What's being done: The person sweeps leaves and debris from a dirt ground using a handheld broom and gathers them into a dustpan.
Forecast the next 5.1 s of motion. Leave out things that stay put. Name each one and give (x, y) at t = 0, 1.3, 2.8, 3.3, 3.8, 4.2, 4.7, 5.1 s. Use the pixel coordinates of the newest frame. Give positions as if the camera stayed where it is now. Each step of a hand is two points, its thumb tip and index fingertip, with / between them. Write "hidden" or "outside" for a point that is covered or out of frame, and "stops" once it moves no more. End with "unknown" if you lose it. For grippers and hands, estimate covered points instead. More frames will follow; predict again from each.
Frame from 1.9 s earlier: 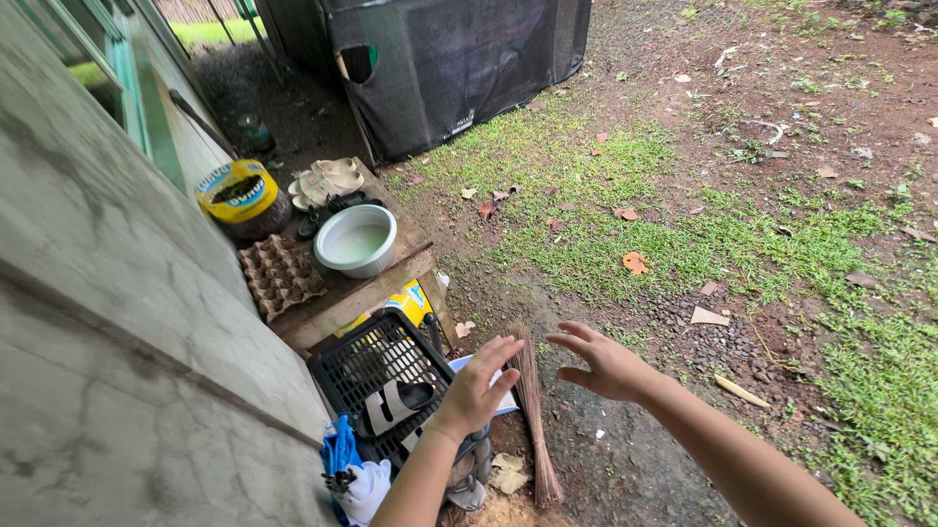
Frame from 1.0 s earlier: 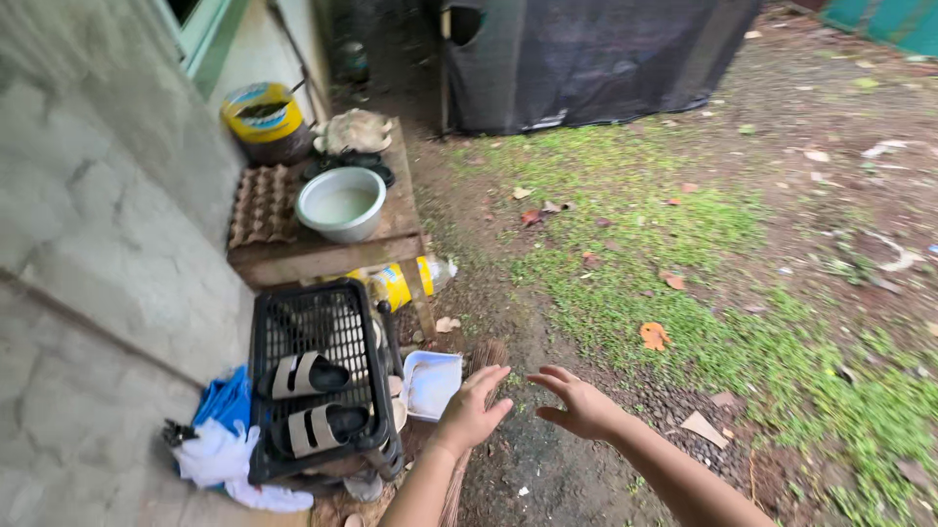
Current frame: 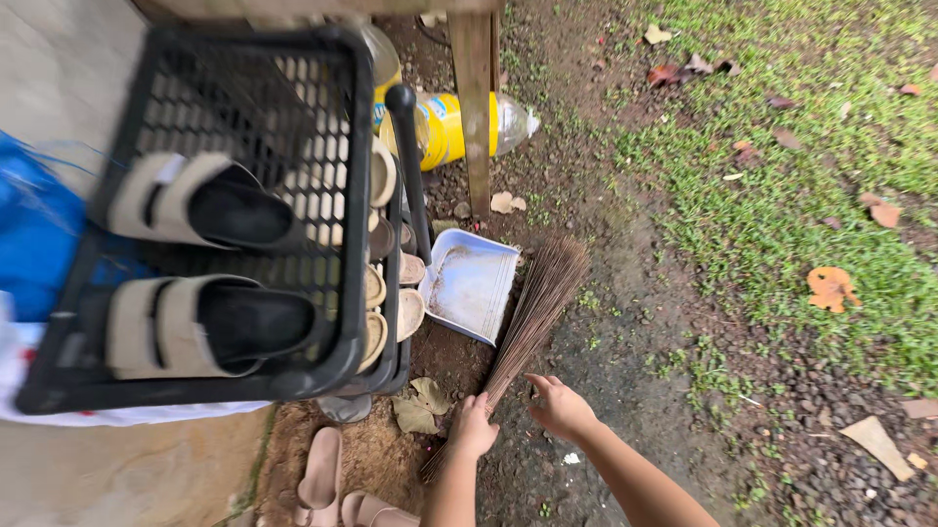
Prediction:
brown stick broom: (513, 356) outside outside outside (200, 519) (138, 442) (84, 461) (113, 435)
left hand: (495, 429)/(482, 393) outside outside outside outside outside outside outside
right hand: (533, 411)/(528, 374) outside outside outside outside outside outside outside

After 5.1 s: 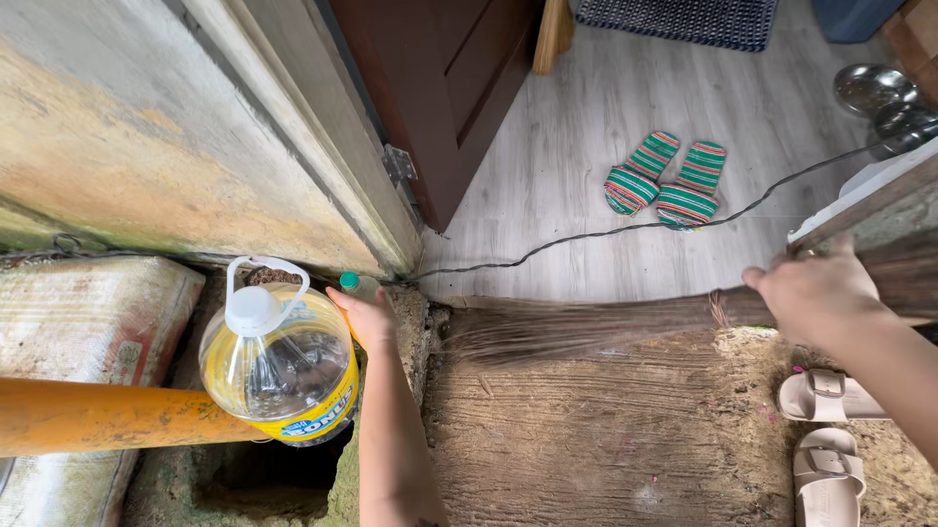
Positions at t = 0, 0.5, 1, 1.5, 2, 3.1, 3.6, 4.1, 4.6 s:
brown stick broom: (703, 310) (670, 406) outside outside outside outside outside outside outside
small clear bottle with green cap: (361, 293) (417, 392) stops
left hand: (382, 290)/(325, 289) (426, 375)/(396, 327) outside outside outside outside outside outside outside
right hand: (799, 301)/(757, 278) (808, 477)/(712, 409) outside outside outside outside outside outside outside

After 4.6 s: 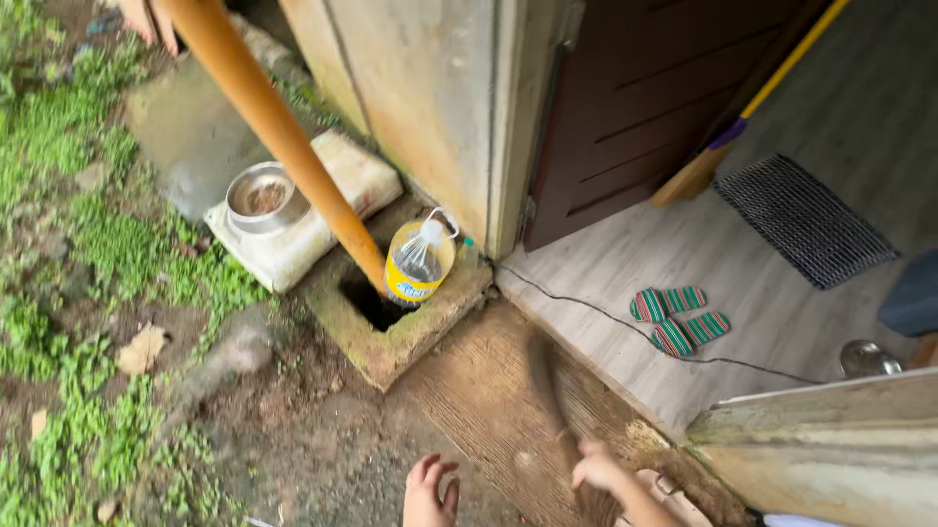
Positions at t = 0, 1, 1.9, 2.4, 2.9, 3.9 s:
brown stick broom: (561, 427) (683, 493) (690, 493) (634, 450) (586, 441) (544, 464)
left hand: (456, 480)/(455, 459) (529, 492)/(530, 473) (548, 506)/(546, 486) (527, 508)/(523, 490) (486, 485)/(480, 471) (480, 446)/(476, 430)
right hand: (572, 485)/(578, 443) outside/(709, 516) outside (682, 518)/(670, 463) (648, 485)/(621, 437) (609, 514)/(584, 474)

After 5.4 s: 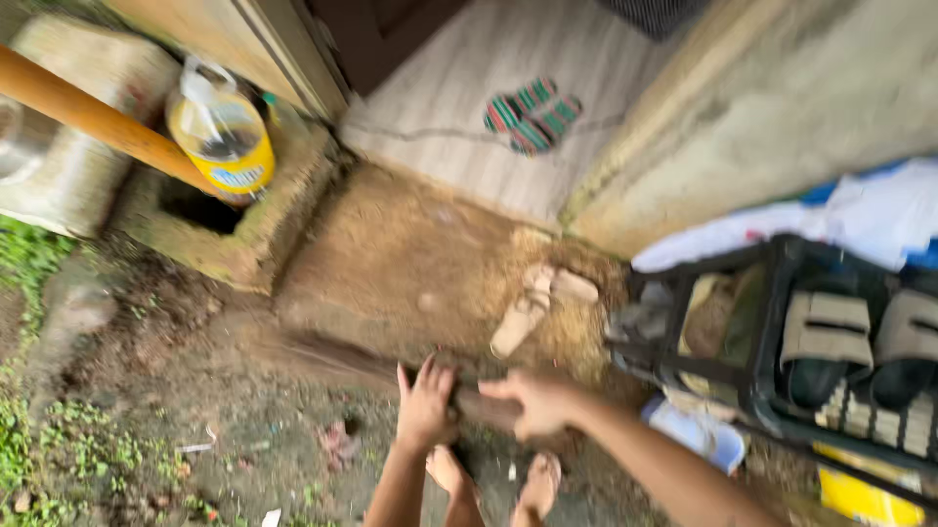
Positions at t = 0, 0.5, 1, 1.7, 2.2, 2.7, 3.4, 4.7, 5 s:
brown stick broom: (410, 381) (467, 307) (463, 293) (486, 296) (537, 291) (583, 314) (582, 380) (705, 447) outside
beige buckle sandal: (561, 283) (561, 283) (561, 283) (598, 260) outside outside outside stops
beige buckle sandal: (519, 324) (519, 324) (563, 257) (578, 247) outside outside (930, 381) stops
left hand: (452, 406)/(456, 364) (471, 319)/(473, 290) (469, 307)/(477, 284) (489, 309)/(496, 283) (541, 306)/(555, 279) (585, 334)/(605, 313) (555, 407)/(575, 364) outside outside
right hand: (521, 434)/(482, 387) (557, 311)/(557, 317) (576, 281)/(574, 279) (552, 280)/(555, 278) (752, 291)/(756, 278) outside (614, 458)/(604, 386) (707, 497)/(716, 461) outside

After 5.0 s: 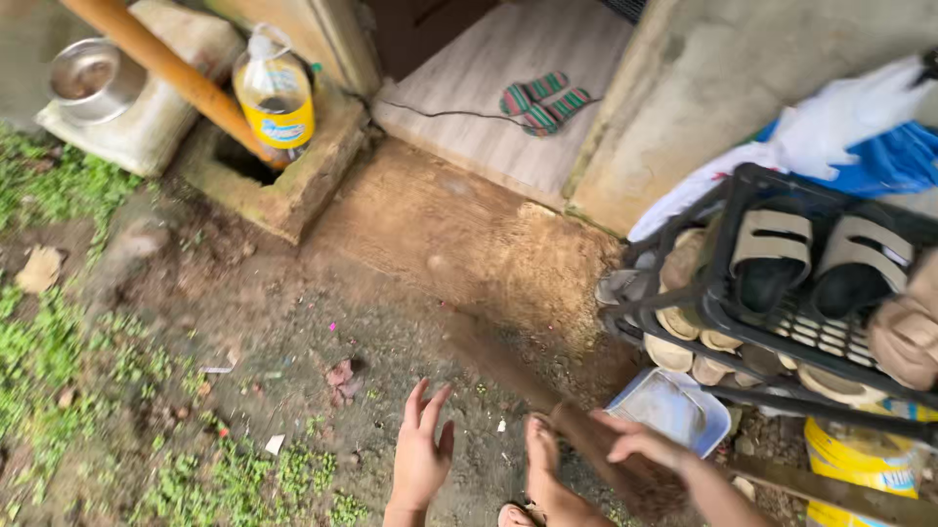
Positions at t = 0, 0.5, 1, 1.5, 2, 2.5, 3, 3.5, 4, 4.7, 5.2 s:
brown stick broom: (554, 410) (581, 397) (588, 376) (530, 282) (494, 260) (544, 348) (506, 370) (378, 309) (338, 296) (318, 300) (317, 271)
left hand: (450, 419)/(446, 381) (463, 452)/(449, 419) (489, 462)/(463, 440) (504, 482)/(474, 470) (492, 471)/(461, 462) (475, 485)/(443, 475) (434, 483)/(407, 478) (392, 474)/(372, 469) (358, 467)/(356, 470) (339, 446)/(338, 449) (333, 436)/(334, 440)
right hand: (618, 448)/(592, 410) (644, 417)/(611, 391) (641, 389)/(606, 372) (558, 317)/(544, 290) (535, 271)/(513, 245) (606, 315)/(555, 321) (552, 357)/(517, 354) (413, 311)/(400, 307) (385, 271)/(351, 274) (357, 281)/(330, 285) (363, 251)/(332, 258)

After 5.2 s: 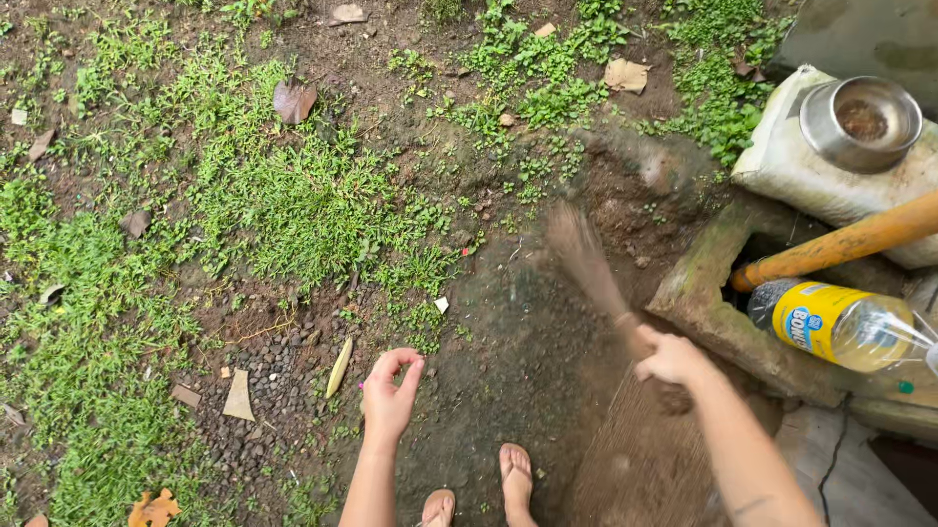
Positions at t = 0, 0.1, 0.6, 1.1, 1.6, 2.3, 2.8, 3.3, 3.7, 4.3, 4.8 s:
brown stick broom: (619, 313) (581, 338) (565, 325) (628, 343) (538, 455) outside outside outside outside outside (261, 484)
long narrow yellow leaf: (339, 366) (339, 366) (339, 366) (332, 353) (285, 360) stops
pale torn dry leaf: hidden hidden hidden hidden hidden (332, 415) (332, 415) (332, 415) (332, 415) (61, 460) hidden
left hand: (419, 363)/(415, 361) (420, 360)/(416, 357) (413, 355)/(410, 357) (410, 359)/(406, 357) (408, 379)/(404, 375) (418, 448)/(417, 439) (349, 481)/(354, 476) (304, 514)/(308, 506) (232, 495)/(237, 487) (130, 473)/(137, 465) (76, 477)/(79, 470)
right hand: (640, 385)/(634, 331) (619, 407)/(605, 357) (579, 382)/(575, 354) (657, 411)/(657, 362) outside/(594, 492) outside outside outside outside outside outside/(284, 489)

